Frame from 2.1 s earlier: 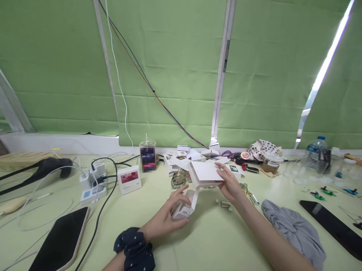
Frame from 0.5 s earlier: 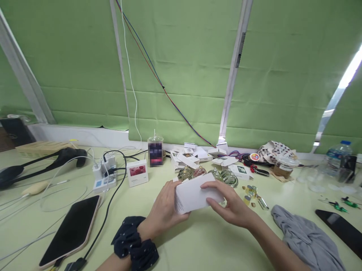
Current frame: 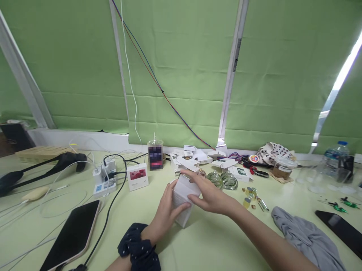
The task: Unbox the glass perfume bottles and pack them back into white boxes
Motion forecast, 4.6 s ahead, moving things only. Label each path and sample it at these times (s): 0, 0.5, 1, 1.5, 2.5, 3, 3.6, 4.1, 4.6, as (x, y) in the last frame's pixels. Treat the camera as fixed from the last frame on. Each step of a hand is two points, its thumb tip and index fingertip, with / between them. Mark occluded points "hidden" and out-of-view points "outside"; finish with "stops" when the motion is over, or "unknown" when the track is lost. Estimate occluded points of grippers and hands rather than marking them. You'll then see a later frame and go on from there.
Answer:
white perfume box with yellow picture: (183, 212) (184, 205) (182, 205) (184, 205) (189, 199) (185, 198) (173, 192) (163, 190) (165, 191)
round yellowish glass perfume bottle: (185, 179) (185, 179) (185, 179) (185, 179) (185, 179) (185, 179) (185, 179) (184, 180) (187, 192)
left hand: (187, 201)/(180, 182) (180, 200)/(180, 193) (177, 196)/(171, 199) (182, 198)/(175, 193) (179, 202)/(183, 185) (189, 203)/(174, 178) (179, 204)/(175, 187) (164, 196)/(158, 184) (174, 206)/(170, 193)
right hand: (192, 197)/(182, 173) (195, 192)/(191, 192) (191, 205)/(188, 206) (195, 197)/(197, 193) (186, 220)/(188, 193) (195, 225)/(191, 198) (198, 197)/(188, 194) (186, 182)/(185, 173) (192, 193)/(189, 184)

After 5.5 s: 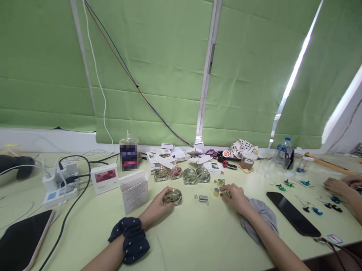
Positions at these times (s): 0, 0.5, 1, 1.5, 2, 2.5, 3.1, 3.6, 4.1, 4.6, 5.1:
small gold spray nozzle: (222, 194) (219, 193) (188, 187) (172, 193) (173, 192) (176, 194) (176, 195) (176, 195) hidden hidden hidden
gold perfume cap: (216, 193) (216, 193) (216, 193) (216, 193) (216, 193) (216, 193) (217, 193) (186, 180) (177, 185) (176, 188) (175, 191)
left hand: (174, 204)/(177, 195) (175, 205)/(177, 196) (178, 205)/(178, 198) (178, 205)/(179, 195) (175, 206)/(174, 188) (175, 205)/(177, 191) (174, 206)/(176, 192) (175, 206)/(176, 192) (175, 207)/(178, 192) (175, 207)/(175, 190) (175, 206)/(174, 185)
right hand: (227, 195)/(221, 192) (221, 195)/(219, 194) (188, 189)/(186, 189) (174, 194)/(172, 193) (173, 196)/(174, 188) (193, 183)/(191, 181) (220, 195)/(214, 194) (185, 178)/(184, 175) (178, 184)/(178, 180) (177, 187)/(177, 182) (175, 192)/(175, 183)

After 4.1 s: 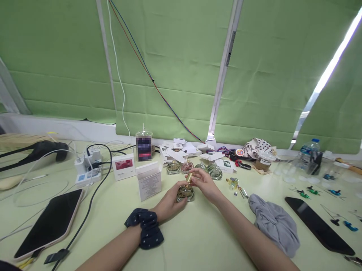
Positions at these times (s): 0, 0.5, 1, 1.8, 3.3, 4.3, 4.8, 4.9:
white perfume box with yellow picture: (149, 182) (149, 182) (149, 182) (149, 182) (152, 186) (152, 192) (148, 196) (148, 197)
round yellowish glass perfume bottle: (185, 193) (185, 193) (184, 193) (185, 193) (185, 195) (174, 168) (153, 172) (153, 176)
gold perfume cap: (189, 178) (188, 181) (187, 184) (187, 185) (185, 186) (183, 153) (158, 162) (157, 166)
left hand: (186, 198)/(189, 185) (186, 198)/(186, 182) (186, 198)/(186, 178) (186, 198)/(189, 180) (142, 202)/(159, 184) (153, 188)/(147, 168) (147, 186)/(144, 186) (147, 188)/(144, 190)
right hand: (191, 177)/(190, 173) (190, 180)/(189, 175) (187, 184)/(187, 176) (187, 186)/(186, 180) (184, 199)/(183, 185) (172, 165)/(178, 157) (151, 178)/(156, 167) (152, 182)/(156, 172)

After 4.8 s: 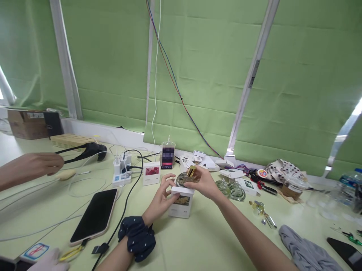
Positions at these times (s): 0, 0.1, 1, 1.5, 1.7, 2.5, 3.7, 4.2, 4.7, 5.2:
white perfume box with yellow picture: (181, 202) (181, 203) (182, 204) (182, 203) (182, 203) (184, 203) (185, 201) (184, 202) (185, 203) (170, 195)
round yellowish glass perfume bottle: (186, 180) (185, 184) (185, 188) hidden hidden hidden hidden hidden hidden hidden
gold perfume cap: (192, 171) (190, 175) (187, 185) hidden hidden hidden hidden hidden hidden hidden
left hand: (179, 192)/(177, 192) (179, 194)/(177, 196) (181, 197)/(178, 200) (181, 197)/(178, 200) (181, 196)/(177, 200) (179, 197)/(183, 191) (179, 189)/(179, 186) (179, 190)/(178, 189) (182, 193)/(182, 192) (161, 182)/(154, 178)
right hand: (184, 185)/(187, 175) (183, 189)/(187, 180) (186, 190)/(183, 185) (187, 189)/(182, 192) (188, 188)/(183, 187) (193, 190)/(187, 193) (190, 184)/(187, 187) (189, 186)/(187, 188) (188, 185)/(187, 186) (171, 200)/(171, 192)

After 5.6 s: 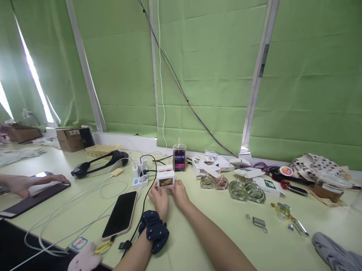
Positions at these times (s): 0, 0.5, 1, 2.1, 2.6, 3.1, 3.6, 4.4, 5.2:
white perfume box with yellow picture: hidden hidden hidden (207, 161) (197, 181) (199, 198) (205, 204) (205, 199) (206, 196)
left hand: (162, 186)/(158, 181) (164, 190)/(159, 178) (171, 188)/(158, 175) (175, 188)/(175, 182) (190, 188)/(194, 191) (196, 198)/(195, 190) (196, 195)/(195, 182) (201, 211)/(204, 199) (202, 213)/(204, 200)
right hand: (169, 187)/(171, 183) (169, 186)/(171, 183) (174, 190)/(173, 188) (216, 161)/(213, 158) (216, 194)/(214, 198) (216, 205)/(214, 204) (213, 214)/(212, 209) (212, 221)/(213, 207) (214, 214)/(215, 209)

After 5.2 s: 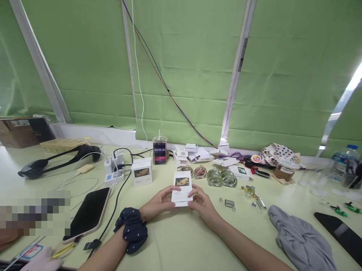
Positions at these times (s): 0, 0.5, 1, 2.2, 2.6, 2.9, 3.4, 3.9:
white perfume box with yellow picture: (182, 188) (182, 188) (182, 188) (172, 185) (171, 185) (170, 182) stops
white cardboard insert: hidden hidden hidden hidden hidden (191, 151) (202, 150) (191, 185)
left hand: (176, 205)/(181, 191) (177, 207)/(180, 192) (178, 200)/(179, 192) (168, 196)/(165, 174) (166, 198)/(165, 177) (165, 197)/(163, 176) (171, 192)/(166, 181) (198, 191)/(193, 180)
right hand: (188, 204)/(190, 199) (188, 201)/(190, 199) (186, 203)/(188, 199) (196, 156)/(194, 146) (192, 155)/(190, 145) (191, 152)/(192, 149) (208, 160)/(205, 152) (209, 202)/(202, 184)

